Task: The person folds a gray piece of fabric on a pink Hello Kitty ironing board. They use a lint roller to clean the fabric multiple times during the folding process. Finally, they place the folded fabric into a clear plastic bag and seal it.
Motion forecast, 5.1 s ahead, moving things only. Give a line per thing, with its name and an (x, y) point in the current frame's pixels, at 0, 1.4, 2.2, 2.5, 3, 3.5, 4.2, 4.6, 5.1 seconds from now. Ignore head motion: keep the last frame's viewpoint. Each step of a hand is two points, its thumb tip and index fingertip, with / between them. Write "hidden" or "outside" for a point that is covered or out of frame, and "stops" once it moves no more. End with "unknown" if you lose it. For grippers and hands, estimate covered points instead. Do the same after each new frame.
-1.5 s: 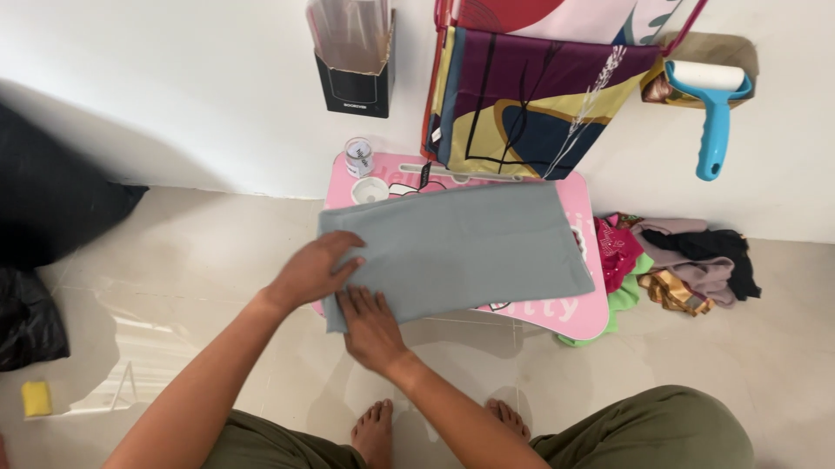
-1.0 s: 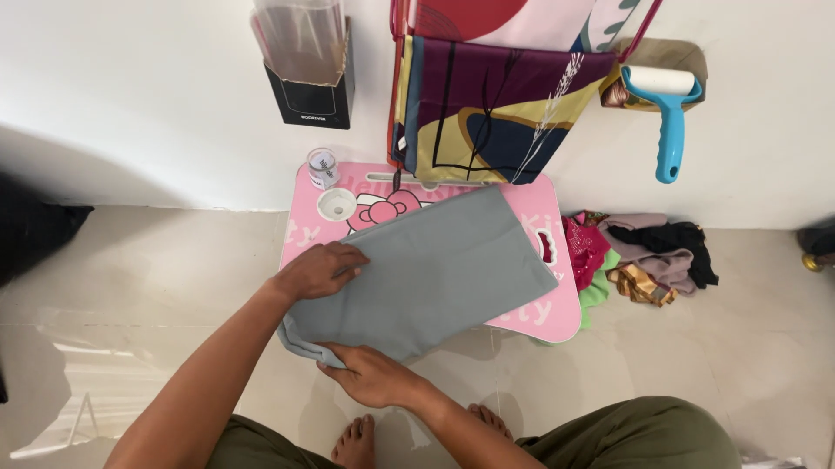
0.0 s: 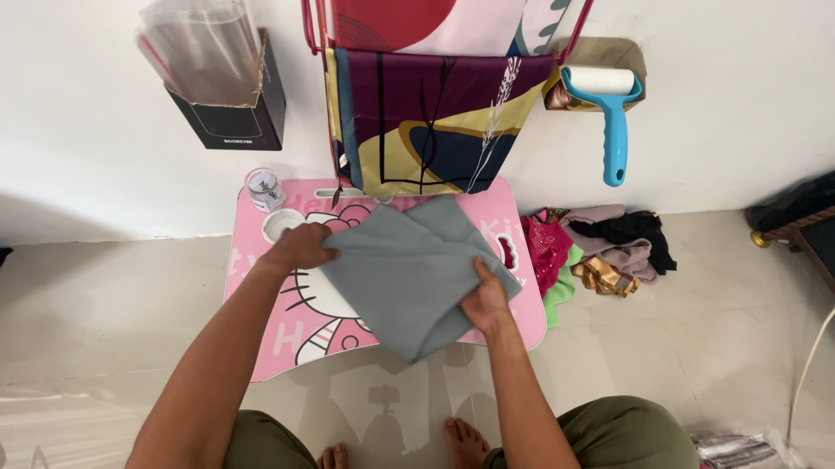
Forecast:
gray fabric: (415, 274) (416, 264) (387, 265) (390, 261) (394, 263) (392, 264) (394, 270) stops
left hand: (338, 251)/(329, 243) (393, 343)/(372, 334) (432, 309)/(430, 261) (433, 308)/(433, 267) (447, 326)/(451, 296) (446, 334)/(446, 305) (339, 332)/(332, 305) (323, 320)/(326, 301) (314, 348)/(329, 312)
right hand: (478, 254)/(460, 254) (473, 248)/(476, 240) (435, 272)/(453, 239) (439, 235)/(455, 214) (459, 243)/(462, 213) (457, 241)/(462, 218) (419, 289)/(417, 255) (415, 349)/(417, 298) (438, 339)/(428, 307)

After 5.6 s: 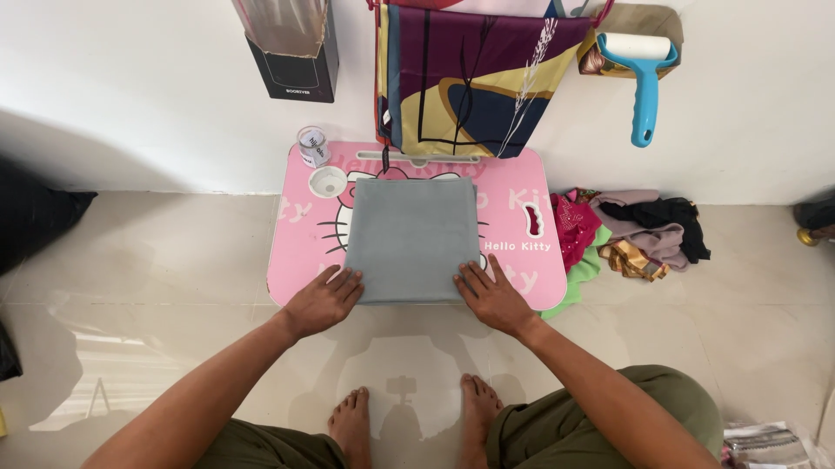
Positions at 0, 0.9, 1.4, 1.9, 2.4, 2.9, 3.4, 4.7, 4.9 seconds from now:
gray fabric: (412, 241) (422, 228) (414, 234) (425, 218) (417, 219) stops
blue lint roller: (643, 76) (643, 76) (627, 86) (533, 175) (380, 228) (387, 217) (402, 205) (435, 210) (466, 249)
left hand: (349, 297)/(359, 284) (380, 309)/(382, 278) (367, 287)/(378, 274) (360, 302)/(382, 283) (372, 310)/(376, 299) (376, 315)/(388, 299) (380, 317)/(382, 299) (393, 322)/(417, 295) (387, 328)/(415, 292)
right hand: (467, 292)/(456, 276) (520, 264)/(502, 229) (633, 116)/(636, 114) (532, 223)/(551, 189) (393, 251)/(393, 226) (404, 245)/(406, 217) (416, 229)/(419, 207) (449, 241)/(450, 212) (480, 281)/(486, 252)

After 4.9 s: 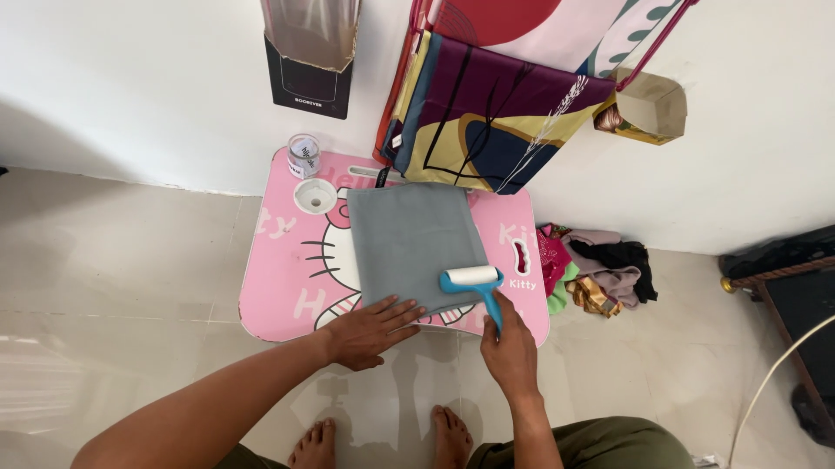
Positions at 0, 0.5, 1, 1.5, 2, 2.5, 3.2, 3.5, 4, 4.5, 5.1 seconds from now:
blue lint roller: (481, 289) (451, 196) (486, 291) (450, 199) (474, 291) (430, 252) (487, 241) (398, 228) (495, 229) (478, 281) (456, 201)
left hand: (380, 361)/(415, 325) (371, 362)/(412, 328) (369, 361)/(412, 329) (368, 359)/(412, 332) (363, 354)/(407, 330) (365, 351)/(386, 320) (377, 320)/(377, 289) (374, 309)/(368, 284) (373, 308)/(364, 284) (380, 305)/(371, 260) (380, 308)/(372, 261)
right hand: (489, 321)/(496, 292) (463, 218)/(464, 198) (496, 323)/(497, 296) (461, 222)/(461, 199) (499, 322)/(487, 292) (468, 267)/(456, 247) (520, 257)/(512, 237) (432, 231)/(423, 214) (525, 241)/(521, 225) (488, 309)/(496, 292) (465, 229)/(470, 206)

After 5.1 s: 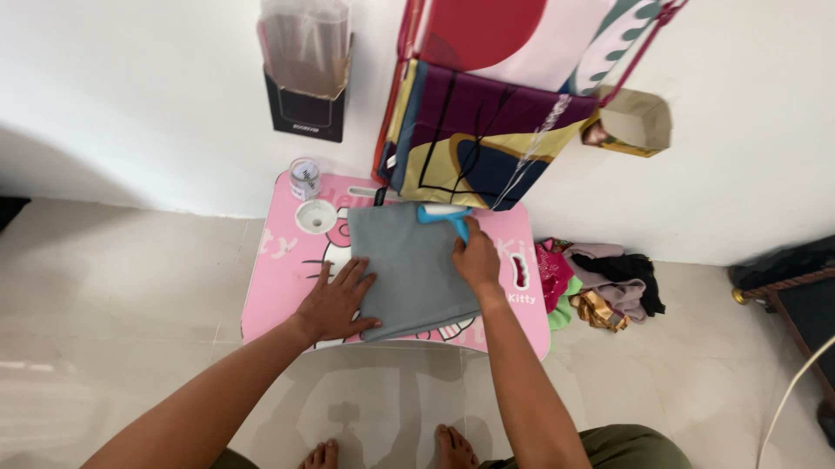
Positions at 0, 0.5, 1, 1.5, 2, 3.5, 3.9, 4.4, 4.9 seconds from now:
gray fabric: (412, 270) (408, 280) (424, 269) (423, 268) (408, 281) (414, 273) (419, 286) (419, 292) (414, 296)
blue lint roller: (451, 218) (603, 250) (636, 132) (636, 152) stops
left hand: (379, 323)/(371, 278) (372, 323)/(367, 280) (381, 343)/(400, 306) (384, 341)/(402, 317) (369, 345)/(381, 325) (362, 237)/(361, 227) (349, 297)/(355, 286) (344, 318)/(350, 311) (404, 309)/(393, 271)
right hand: (460, 244)/(464, 221) (606, 289)/(622, 265) (629, 165)/(652, 143) (455, 316)/(477, 263) (457, 340)/(446, 319) (482, 246)/(483, 239) (478, 304)/(476, 292) (484, 324)/(479, 318) (436, 293)/(447, 270)

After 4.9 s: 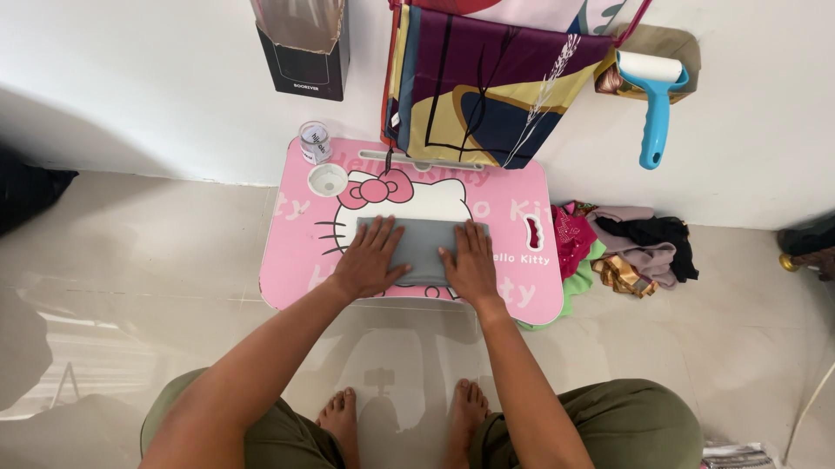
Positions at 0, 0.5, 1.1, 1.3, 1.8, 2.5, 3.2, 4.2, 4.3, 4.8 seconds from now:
gray fabric: (421, 251) (424, 237) (424, 230) (419, 227) (431, 234) (427, 226) (432, 228) stops
blue lint roller: (655, 95) (655, 95) (655, 95) (655, 95) (655, 95) (655, 95) (683, 77) (452, 191) (452, 184) (436, 254)
left hand: (410, 263)/(401, 227) (407, 258)/(387, 221) (410, 266)/(379, 244) (423, 285)/(387, 260) (430, 313)/(420, 267) (463, 326)/(452, 275) (482, 333)/(474, 285) (472, 364)/(481, 303) (472, 364)/(481, 304) (451, 355)/(462, 304)
right hand: (443, 249)/(456, 227) (450, 240)/(464, 209) (455, 248)/(473, 232) (467, 219)/(478, 204) (438, 263)/(452, 246) (610, 231)/(601, 228) (662, 133)/(695, 91) (463, 218)/(464, 191) (462, 209)/(462, 184) (445, 283)/(445, 251)

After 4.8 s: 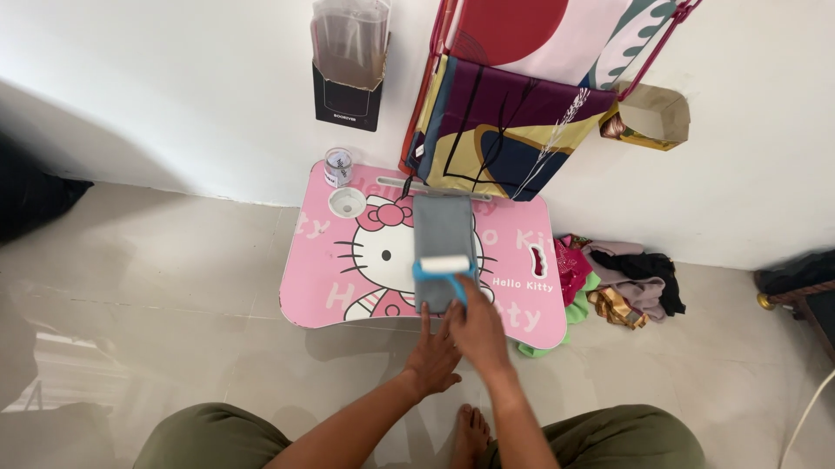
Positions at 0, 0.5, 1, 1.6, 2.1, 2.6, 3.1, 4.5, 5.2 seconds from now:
gray fabric: (444, 251) (442, 251) (442, 249) (441, 251) (446, 252) (445, 259) (434, 261) (455, 271) (450, 267)
blue lint roller: (450, 276) (425, 212) (466, 292) (458, 212) (463, 208) (559, 249) (671, 132) (678, 139) (678, 139)
left hand: (456, 376)/(468, 326) (452, 378)/(468, 325) (450, 376)/(470, 320) (451, 378)/(471, 320) (451, 378)/(475, 322) (446, 351)/(478, 327) (439, 336)/(467, 324) (428, 319)/(452, 303) (434, 256)/(409, 224)
right hand: (458, 304)/(459, 274) (434, 237)/(433, 212) (473, 321)/(474, 293) (464, 238)/(464, 215) (469, 235)/(469, 209) (545, 273)/(560, 254) (647, 171)/(672, 141) (479, 326)/(458, 296) (470, 264)/(471, 278)

